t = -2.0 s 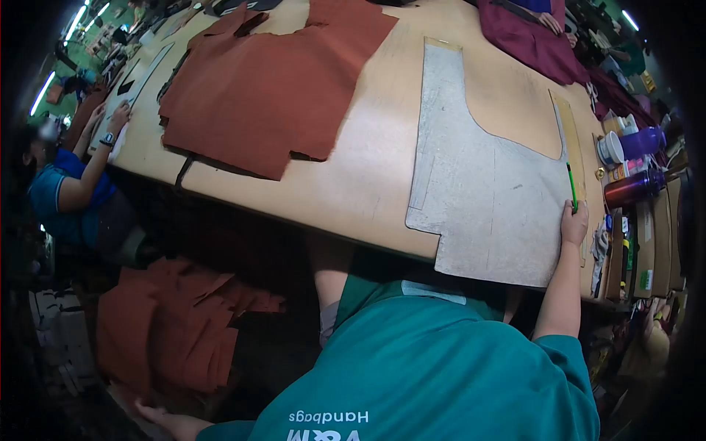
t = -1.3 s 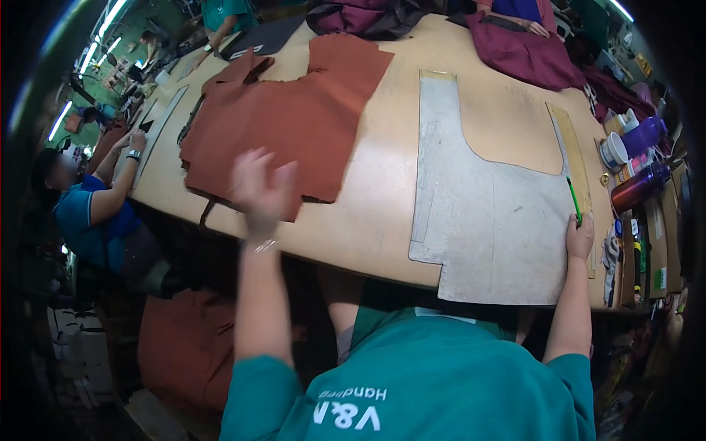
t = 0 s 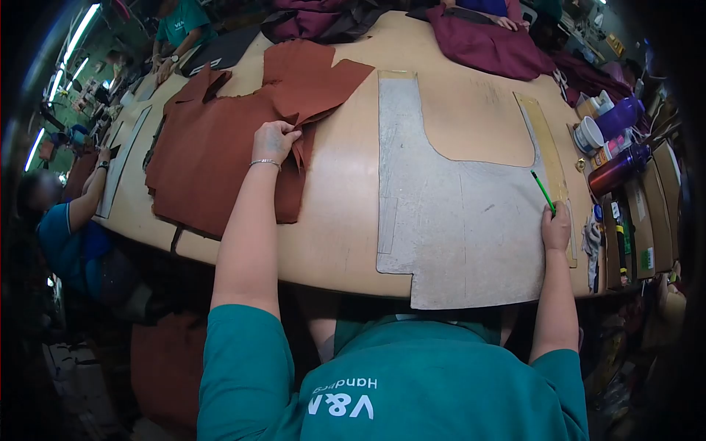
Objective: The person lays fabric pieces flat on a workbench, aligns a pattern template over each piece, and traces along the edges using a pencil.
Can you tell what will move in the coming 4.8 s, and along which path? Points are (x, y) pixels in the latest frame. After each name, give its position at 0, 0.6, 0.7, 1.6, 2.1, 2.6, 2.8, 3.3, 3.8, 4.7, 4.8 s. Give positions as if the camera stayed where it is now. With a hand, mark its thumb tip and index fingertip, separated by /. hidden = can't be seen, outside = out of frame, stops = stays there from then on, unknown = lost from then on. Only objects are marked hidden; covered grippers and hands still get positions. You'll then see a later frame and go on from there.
green pencil: (544, 192) (312, 217) (271, 192) (268, 159) (350, 75) (578, 223) (524, 211) (530, 244) (586, 308) (645, 156) (585, 216)
grey U-shaped pattern template: (469, 218) (484, 208) (484, 208) (484, 208) (484, 208) (505, 252) (528, 265) stops
rust-brown fabric piece: (221, 158) (209, 156) (201, 157) (83, 209) (62, 226) (500, 145) (508, 154) (509, 186) (529, 241) (547, 87) (517, 146)
rust-brown fabric piece: hidden (297, 152) (268, 179) (228, 155) (250, 145) stops
left hand: (301, 133)/(292, 131) (281, 120)/(282, 135) (265, 118)/(269, 134) (34, 235)/(37, 229) (51, 180)/(41, 175) (499, 224)/(496, 178) (467, 231)/(463, 198) (429, 204)/(433, 171) (464, 304)/(477, 290) (397, 43)/(418, 37) (409, 163)/(415, 154)
right hand: (549, 206)/(553, 208) (335, 191)/(326, 183) (294, 169)/(281, 160) (301, 154)/(287, 128) (349, 117)/(345, 92) (565, 237)/(565, 238) (524, 236)/(536, 217) (540, 255)/(548, 251) (585, 307)/(592, 295) (650, 170)/(649, 163) (603, 216)/(603, 207)

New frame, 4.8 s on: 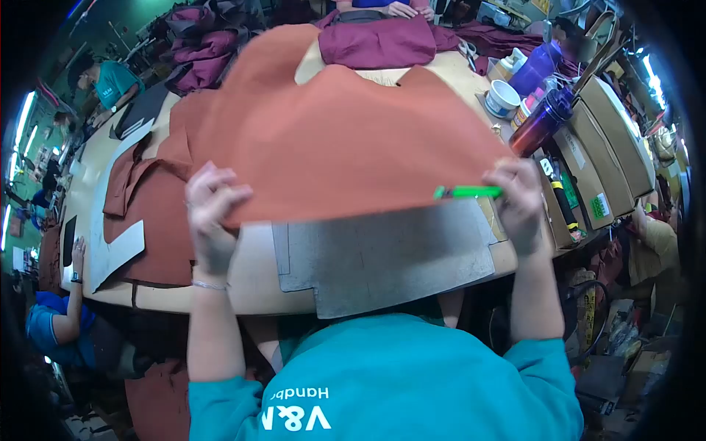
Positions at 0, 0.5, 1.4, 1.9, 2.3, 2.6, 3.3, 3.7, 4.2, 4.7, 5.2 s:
green pencil: (470, 192) (467, 255) (413, 174) (484, 199) (490, 168) (526, 153) (667, 165) (656, 183) (669, 242) (673, 271) (673, 290)
grey U-shaped pattern template: (381, 248) (381, 248) (381, 248) (381, 248) (474, 199) (479, 172) (534, 164) (587, 144) (602, 144) (567, 181) (538, 187)
rust-brown fabric piece: (353, 149) (378, 221) (369, 221) (360, 220) (367, 222) (367, 222) (367, 222) (367, 222) (388, 216) (343, 151) (343, 151)
left hand: (245, 203)/(248, 194) (301, 286)/(307, 272) (289, 205)/(273, 184) (289, 306)/(279, 276) (310, 246)/(287, 214) unknown
right hand: (499, 184)/(490, 176) (473, 260)/(473, 248) (437, 185)/(432, 173) (492, 222)/(496, 214) (483, 187)/(480, 190) (508, 178)/(508, 177) (645, 172)/(644, 157) (632, 166)/(638, 155) (650, 219)/(658, 207) (664, 283)/(670, 267) (657, 292)/(660, 278)

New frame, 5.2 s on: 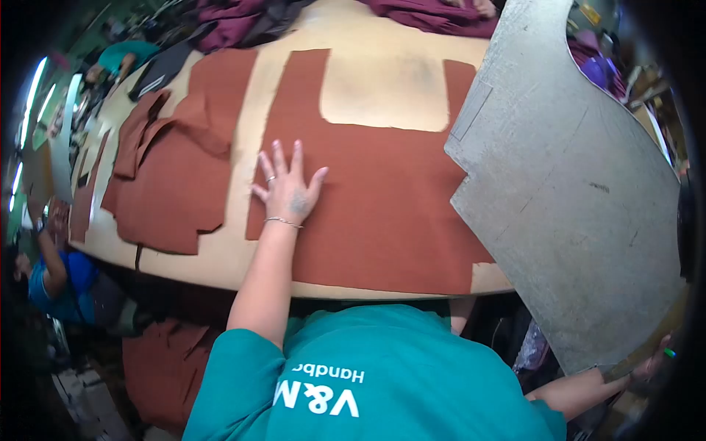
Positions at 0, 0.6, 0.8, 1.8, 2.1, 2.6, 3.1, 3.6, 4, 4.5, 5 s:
grey U-shaped pattern template: (574, 209) (356, 205) (366, 198) (365, 194) (366, 195) (367, 194) (366, 196) (363, 198) (375, 197) stops
left hand: (324, 172)/(295, 145) (243, 189)/(238, 168) (257, 177)/(252, 158) (264, 176)/(250, 153) (266, 180)/(250, 159) (269, 176)/(252, 158) (270, 178)/(253, 157) (270, 192)/(255, 159) (268, 189)/(262, 158) (263, 188)/(255, 156) (271, 191)/(259, 158)
right hand: (655, 349)/(661, 336) (489, 200)/(497, 192) (492, 193)/(501, 187) (485, 190)/(498, 181) (485, 189)/(498, 180) (484, 188)/(499, 181) (484, 189)/(498, 182) (487, 186)/(498, 177) (485, 201)/(500, 184) (487, 210)/(496, 187) (488, 212)/(498, 185)

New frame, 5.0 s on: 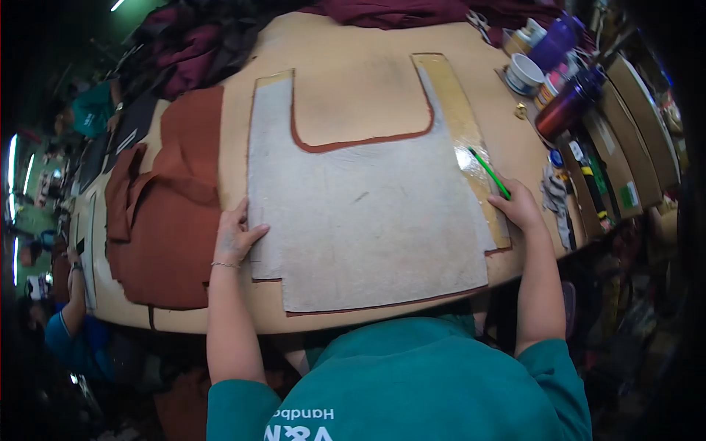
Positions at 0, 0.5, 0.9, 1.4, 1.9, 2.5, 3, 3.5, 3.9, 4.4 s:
green pencil: (490, 172) (490, 173) (490, 172) (513, 158) (555, 236) (530, 239) (538, 235) (563, 237) (494, 285) (337, 305)
left hand: (269, 229)/(249, 198) (268, 230)/(246, 199) (268, 230)/(245, 200) (264, 251)/(243, 219) (289, 273)/(274, 240) (485, 276)/(498, 228) (485, 274)/(497, 228) (485, 275)/(496, 227) (372, 267)/(369, 232) (304, 291)/(296, 251)
right hand: (490, 201)/(494, 172) (491, 200)/(496, 172) (490, 199)/(495, 172) (504, 184)/(505, 177) (533, 226)/(531, 225) (501, 245)/(505, 238) (507, 241)/(511, 238) (532, 239)/(538, 237) (461, 292)/(463, 285) (300, 318)/(308, 312)

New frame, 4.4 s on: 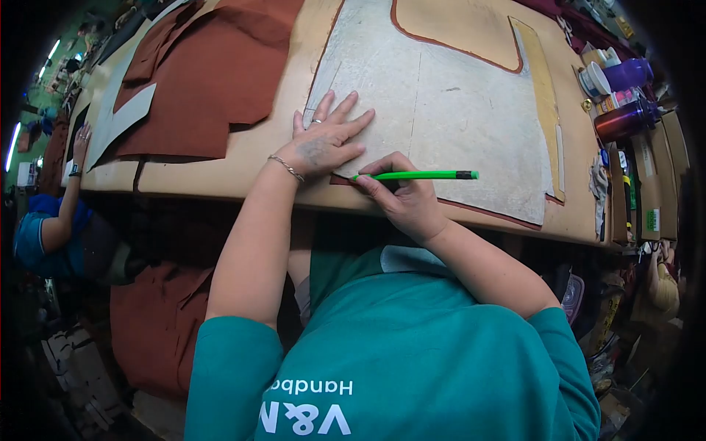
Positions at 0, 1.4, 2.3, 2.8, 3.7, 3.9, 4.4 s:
green pencil: (417, 175) (401, 161) (480, 187) (402, 167) (371, 105) (364, 110) (360, 103)
left hand: (363, 161)/(368, 114) (335, 169)/(332, 108) (332, 174)/(332, 108) unknown
right hand: (362, 182)/(373, 177) (346, 173)/(357, 172) (427, 191)/(434, 189) (348, 174)/(359, 173) (320, 124)/(331, 123) (314, 123)/(323, 124) (314, 122)/(321, 121)

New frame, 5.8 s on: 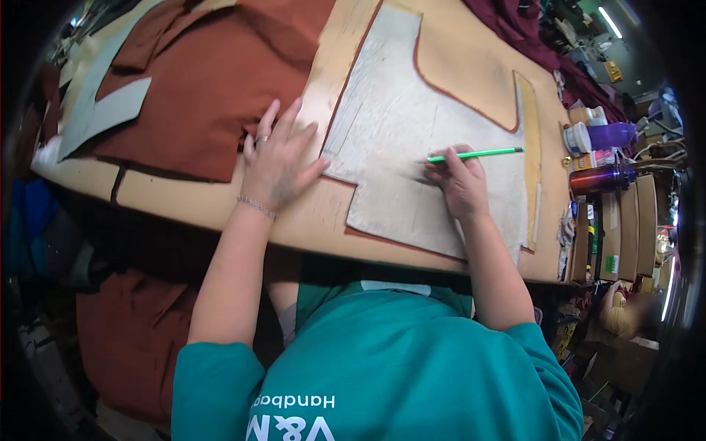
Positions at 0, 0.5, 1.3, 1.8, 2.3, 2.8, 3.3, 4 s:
green pencil: (474, 154) (419, 74) (344, 80) outside outside (337, 87) (378, 18) (385, 7)
left hand: (321, 162)/(310, 130) (423, 145)/(422, 115) (424, 142)/(419, 101) (428, 146)/(418, 103) (429, 144)/(416, 102) (426, 143)/(414, 98) (428, 149)/(416, 105) (429, 152)/(416, 106)
right hand: (448, 150)/(447, 152) (381, 104)/(386, 107) (321, 122)/(333, 117) (371, 9)/(375, 10) outside (313, 134)/(325, 124) (355, 42)/(362, 42) (362, 22)/(366, 23)

